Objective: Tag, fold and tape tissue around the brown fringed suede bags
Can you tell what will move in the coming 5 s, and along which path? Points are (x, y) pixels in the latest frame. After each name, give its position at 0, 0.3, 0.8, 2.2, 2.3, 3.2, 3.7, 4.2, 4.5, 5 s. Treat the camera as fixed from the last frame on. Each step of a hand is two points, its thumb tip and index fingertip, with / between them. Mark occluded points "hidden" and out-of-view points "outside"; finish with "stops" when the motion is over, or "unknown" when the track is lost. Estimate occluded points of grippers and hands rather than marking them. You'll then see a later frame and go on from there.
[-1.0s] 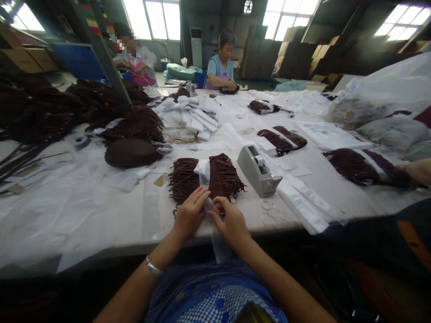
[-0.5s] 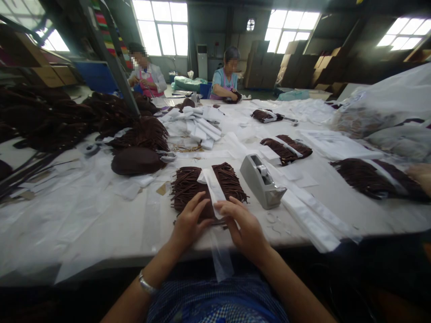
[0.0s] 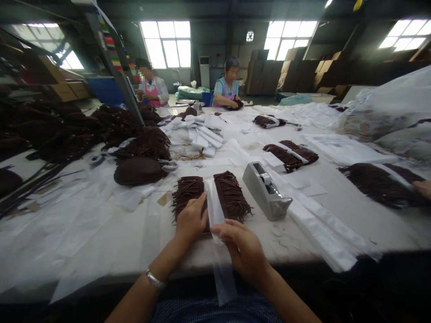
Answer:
white tissue strip: (215, 214) (214, 217) (212, 209) (214, 232) (214, 233) (219, 271) (210, 199) (209, 202) stops
left hand: (205, 208)/(207, 191) (204, 208)/(206, 192) (208, 234)/(221, 224) (204, 237)/(216, 226) (204, 237)/(215, 226) (206, 236)/(213, 225) (203, 236)/(214, 226) (208, 234)/(210, 215) (208, 236)/(215, 222) (204, 241)/(216, 226)
right hand: (225, 237)/(216, 233) (220, 247)/(211, 245) (220, 252)/(211, 252) (224, 314)/(213, 309) (224, 321)/(213, 316) (237, 315)/(219, 302) (212, 202)/(220, 177) (215, 215)/(213, 190) (218, 219)/(212, 198) (215, 212)/(208, 208)

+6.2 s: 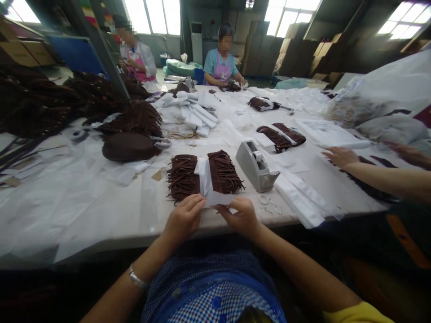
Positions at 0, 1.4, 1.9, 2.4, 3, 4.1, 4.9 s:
white tissue strip: (209, 191) (203, 168) stops
piece of clear tape: hidden hidden hidden (267, 161) (275, 180) (203, 153) hidden
left hand: (197, 210)/(208, 202) (206, 191)/(212, 183) stops
right hand: (217, 207)/(211, 206) (201, 172)/(208, 154) (242, 157)/(243, 148) (271, 162)/(268, 166) (277, 184)/(277, 187) (204, 154)/(205, 150) (242, 193)/(237, 189)

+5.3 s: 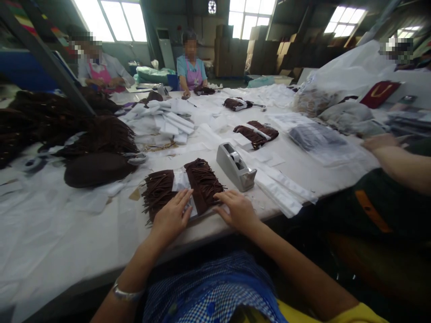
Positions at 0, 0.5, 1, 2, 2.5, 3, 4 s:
brown fringed suede bag: (182, 190) (177, 205) (178, 206) (174, 206) (174, 205) (176, 207) (177, 209)
white tissue strip: (181, 183) (175, 197) stops
left hand: (190, 207)/(192, 191) (186, 226)/(189, 207) (206, 230)/(212, 215) (190, 230)/(196, 216) stops
right hand: (218, 204)/(216, 195) (237, 200)/(230, 198) (222, 207)/(214, 211) (203, 176)/(197, 174) (198, 172)/(191, 170) (201, 167)/(201, 167) (186, 179)/(184, 176)

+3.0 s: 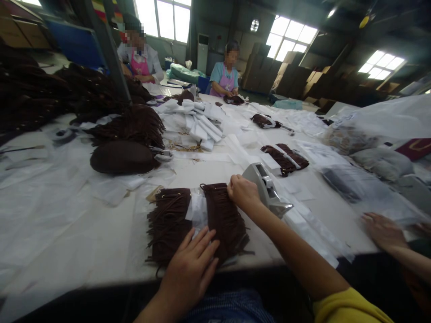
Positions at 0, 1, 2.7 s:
right hand: (230, 184)/(229, 183) (212, 193)/(210, 189) (216, 186)/(218, 190)

